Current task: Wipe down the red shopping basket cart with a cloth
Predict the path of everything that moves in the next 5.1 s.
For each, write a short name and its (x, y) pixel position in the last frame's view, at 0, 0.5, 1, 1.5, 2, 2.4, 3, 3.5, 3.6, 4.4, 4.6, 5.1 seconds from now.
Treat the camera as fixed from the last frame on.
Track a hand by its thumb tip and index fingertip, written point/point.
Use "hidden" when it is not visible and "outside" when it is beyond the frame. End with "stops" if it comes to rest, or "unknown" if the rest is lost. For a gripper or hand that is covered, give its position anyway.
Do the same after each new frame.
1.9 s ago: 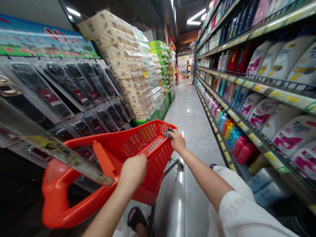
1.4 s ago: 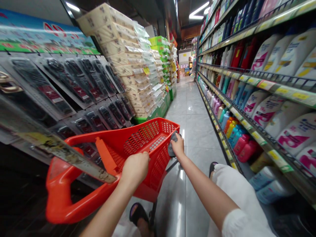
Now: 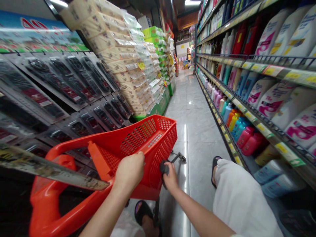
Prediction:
red shopping cart: (143, 150) (141, 146) (117, 176) (109, 174) (111, 167) (111, 165) (107, 163) (110, 164) (110, 166) (109, 168) (110, 166) (113, 164)
gray and yellow cloth: (164, 171) (164, 172) (151, 144) (144, 147) (150, 142) (167, 137) (137, 160) (151, 159) (144, 165) (148, 167) (154, 148) (153, 176)
left hand: (140, 162)/(140, 163) (145, 160)/(143, 159) outside/(55, 145) (28, 139)/(71, 155) (32, 145)/(75, 160) (49, 152)/(83, 164) (48, 148)/(82, 161) (49, 149)/(83, 163) (49, 149)/(83, 163) (54, 146)/(84, 163) (56, 145)/(84, 162) (56, 141)/(84, 158)
right hand: (167, 174)/(165, 164) (166, 174)/(164, 162) (155, 152)/(146, 143) (148, 153)/(138, 147) (155, 146)/(146, 141) (168, 136)/(170, 129) (141, 165)/(134, 155) (148, 152)/(151, 145) (142, 158)/(146, 150) (152, 169)/(144, 173) (158, 152)/(151, 151) (156, 177)/(150, 171)

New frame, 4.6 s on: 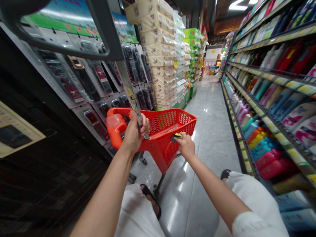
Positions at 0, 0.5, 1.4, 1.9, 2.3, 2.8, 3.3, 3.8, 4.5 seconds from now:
red shopping cart: (160, 134) (161, 134) (164, 134) (163, 134) (162, 134) (159, 133) (154, 130) (153, 138) (148, 137)
gray and yellow cloth: (176, 138) (169, 161) (169, 159) (170, 164) (171, 167) (153, 146) (153, 141) (128, 112) (158, 142)
left hand: (133, 107)/(143, 126) (132, 105)/(143, 123) (134, 106)/(145, 125) (134, 107)/(145, 125) (134, 106)/(145, 125) (133, 108)/(145, 125) (128, 110)/(143, 124) (117, 115)/(141, 108) (127, 108)/(144, 117)
right hand: (179, 142)/(173, 140) (171, 163)/(167, 156) (170, 158)/(175, 149) unknown

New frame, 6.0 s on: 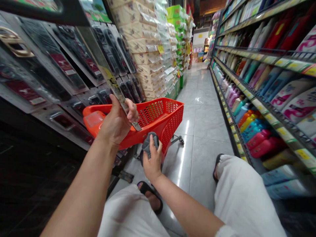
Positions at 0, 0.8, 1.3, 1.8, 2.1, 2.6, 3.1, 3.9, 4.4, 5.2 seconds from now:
red shopping cart: (151, 126) (151, 126) (150, 126) (147, 125) (143, 126) (139, 131) (138, 141) (132, 144) (129, 145) (136, 145)
gray and yellow cloth: (150, 144) (162, 132) (168, 127) (164, 138) (158, 140) (150, 127) (111, 89) hidden hidden (133, 136)
left hand: (111, 92)/(131, 109) (107, 93)/(134, 112) (109, 94)/(133, 110) (110, 92)/(132, 109) (106, 90)/(129, 111) (108, 95)/(132, 113) (108, 104)/(123, 103) (104, 106)/(128, 102) (107, 106)/(129, 103) (94, 106)/(135, 107)

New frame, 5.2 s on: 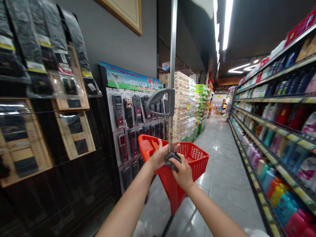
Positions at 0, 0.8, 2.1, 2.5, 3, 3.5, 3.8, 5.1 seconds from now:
red shopping cart: (175, 166) (175, 162) (187, 157) (189, 157) (187, 154) (189, 155) (188, 155) (187, 157)
gray and yellow cloth: (172, 160) (183, 175) (219, 166) (218, 162) (197, 156) (203, 157) (207, 157) (204, 153)
left hand: (163, 138)/(179, 143) (160, 150)/(162, 153) (172, 145)/(166, 151) (177, 145)/(171, 151) (188, 148)/(180, 155) (188, 149)/(180, 156) (188, 147)/(179, 156) (187, 151)/(181, 154)
right hand: (175, 165)/(169, 157) (183, 172)/(184, 166) (220, 156)/(216, 154) (218, 156)/(218, 153) (198, 159)/(197, 152) unknown

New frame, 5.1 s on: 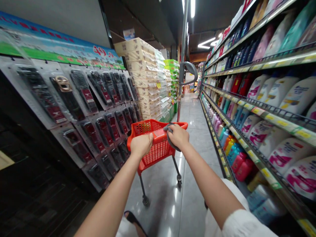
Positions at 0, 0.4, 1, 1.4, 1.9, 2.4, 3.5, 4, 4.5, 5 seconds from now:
red shopping cart: (154, 142) (153, 143) (156, 141) (157, 140) (159, 141) (161, 139) (161, 137) (162, 140) (163, 147) (161, 149)
gray and yellow cloth: (171, 134) (159, 134) (176, 131) (187, 130) (183, 132) (175, 138) (175, 144) (197, 141) (208, 137) (200, 136)
left hand: (152, 137)/(148, 140) (151, 138)/(148, 142) (152, 140)/(148, 146) (152, 140)/(152, 142) (151, 134)/(152, 143) (152, 134)/(156, 143) (159, 138)/(162, 135) (178, 141)/(177, 136) (169, 148)/(168, 145) (172, 149)/(171, 150)
right hand: (168, 131)/(167, 129) (160, 138)/(157, 135) unknown

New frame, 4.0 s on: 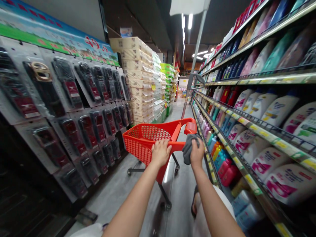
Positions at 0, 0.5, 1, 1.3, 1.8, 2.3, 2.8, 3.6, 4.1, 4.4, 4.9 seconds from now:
red shopping cart: (154, 145) (155, 152) (152, 155) (155, 156) (154, 158) (153, 166) (156, 175) (159, 185) (155, 188) (155, 188) (155, 181)
gray and yellow cloth: (190, 147) (201, 144) (193, 142) (192, 139) (184, 143) (181, 154) (179, 169) (181, 160) (177, 147) (163, 129) (160, 135)
left hand: (171, 147)/(170, 141) (161, 153)/(160, 150) (164, 155)/(163, 156) (158, 163)/(155, 165) (165, 168)/(164, 170) (175, 171)/(174, 169) (142, 158)/(138, 146) (130, 170)/(130, 155) (124, 181)/(127, 160) (121, 190)/(125, 166) (125, 156)/(119, 149)
right hand: (193, 140)/(191, 137) (197, 143)/(197, 140) (190, 145)/(189, 140) (188, 140)/(187, 138) (180, 147)/(178, 144) (177, 153)/(176, 151) (178, 172)/(174, 170) (183, 167)/(176, 164) (179, 152)/(173, 144) (163, 136)/(159, 125) (160, 139)/(161, 135)

